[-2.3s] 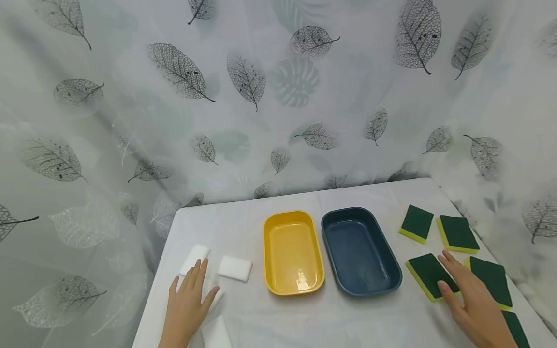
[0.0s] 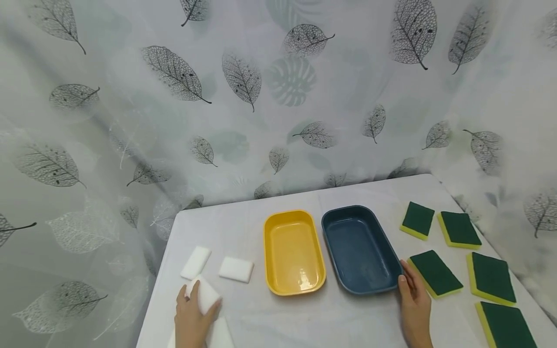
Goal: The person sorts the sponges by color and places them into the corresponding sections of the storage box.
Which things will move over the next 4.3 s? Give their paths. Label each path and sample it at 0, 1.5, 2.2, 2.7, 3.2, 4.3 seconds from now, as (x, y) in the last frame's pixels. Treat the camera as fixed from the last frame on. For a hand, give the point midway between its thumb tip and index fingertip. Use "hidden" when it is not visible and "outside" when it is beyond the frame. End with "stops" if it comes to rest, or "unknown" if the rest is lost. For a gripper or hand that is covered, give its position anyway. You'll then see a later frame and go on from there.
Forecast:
white rectangular sponge: (204, 295) (247, 279) (277, 275) (303, 266) (325, 265) (361, 258)
left hand: (209, 293) (256, 280) (286, 276) (313, 269) (331, 267) (362, 248)

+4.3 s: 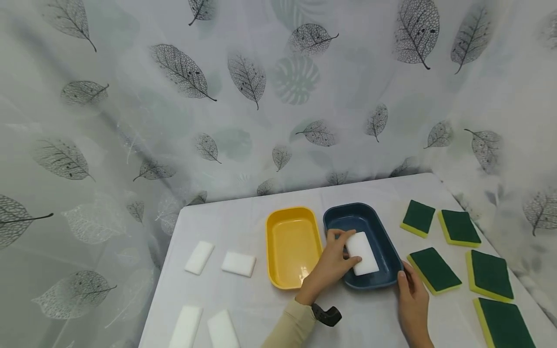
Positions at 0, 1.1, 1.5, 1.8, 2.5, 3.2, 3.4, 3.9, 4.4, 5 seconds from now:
white rectangular sponge: (361, 253) (379, 258) stops
left hand: (362, 244) (380, 249) (379, 253) (377, 254) (380, 251) (358, 250) (346, 248) (307, 248) (279, 245) (257, 248)

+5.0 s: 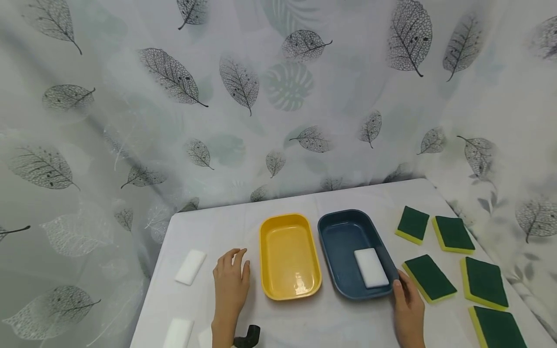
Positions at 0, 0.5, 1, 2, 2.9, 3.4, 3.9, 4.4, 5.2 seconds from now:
white rectangular sponge: (231, 273) (231, 273) (231, 273) (232, 273) (232, 272) (233, 266) (237, 260) (253, 246) (300, 238)
left hand: (250, 257) (240, 263) (235, 262) (226, 271) (225, 267) (220, 265) (224, 257) (243, 239) (291, 225)

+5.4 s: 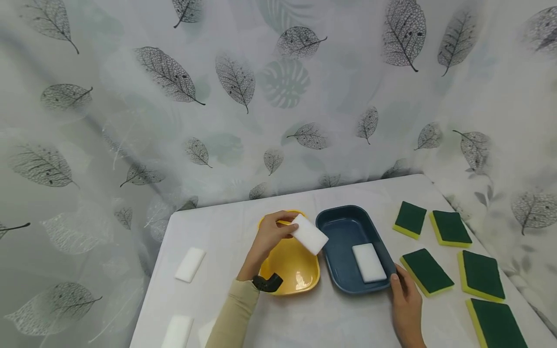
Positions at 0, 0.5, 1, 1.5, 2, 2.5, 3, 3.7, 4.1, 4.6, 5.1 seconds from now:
white rectangular sponge: (309, 235) (327, 240) (340, 244) (342, 249) (343, 258) (344, 266) stops
left hand: (300, 221) (322, 225) (338, 229) (344, 234) (345, 242) (345, 251) (347, 245) (330, 239) (307, 226) (261, 223) (224, 233)

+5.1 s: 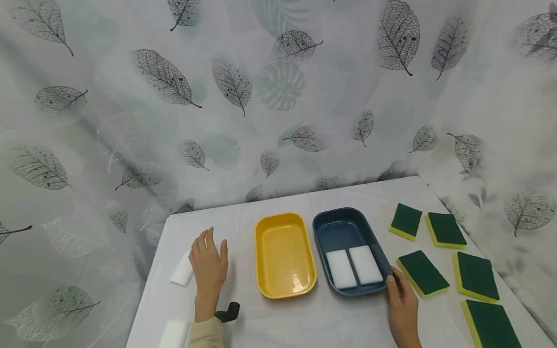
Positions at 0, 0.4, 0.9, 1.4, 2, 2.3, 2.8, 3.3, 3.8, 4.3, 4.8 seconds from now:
white rectangular sponge: (184, 268) (184, 268) (184, 268) (184, 268) (186, 269) (187, 269) (187, 268) (191, 265) (199, 253) (211, 245) (225, 238)
left hand: (221, 235) (205, 245) (200, 256) (199, 259) (194, 260) (193, 263) (192, 263) (193, 260) (204, 251) (216, 245) (229, 239)

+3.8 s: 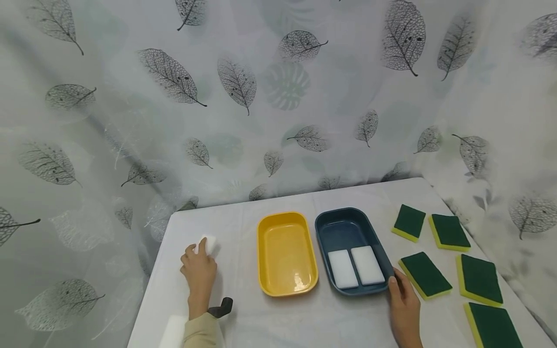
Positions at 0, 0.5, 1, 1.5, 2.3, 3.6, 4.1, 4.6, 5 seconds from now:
white rectangular sponge: (202, 250) (214, 243) (228, 235) (242, 229) (276, 224) (322, 224) (339, 223) (343, 228) (345, 230)
left hand: (207, 249) (219, 243) (232, 237) (244, 232) (277, 227) (324, 227) (339, 225) (344, 228) (346, 232)

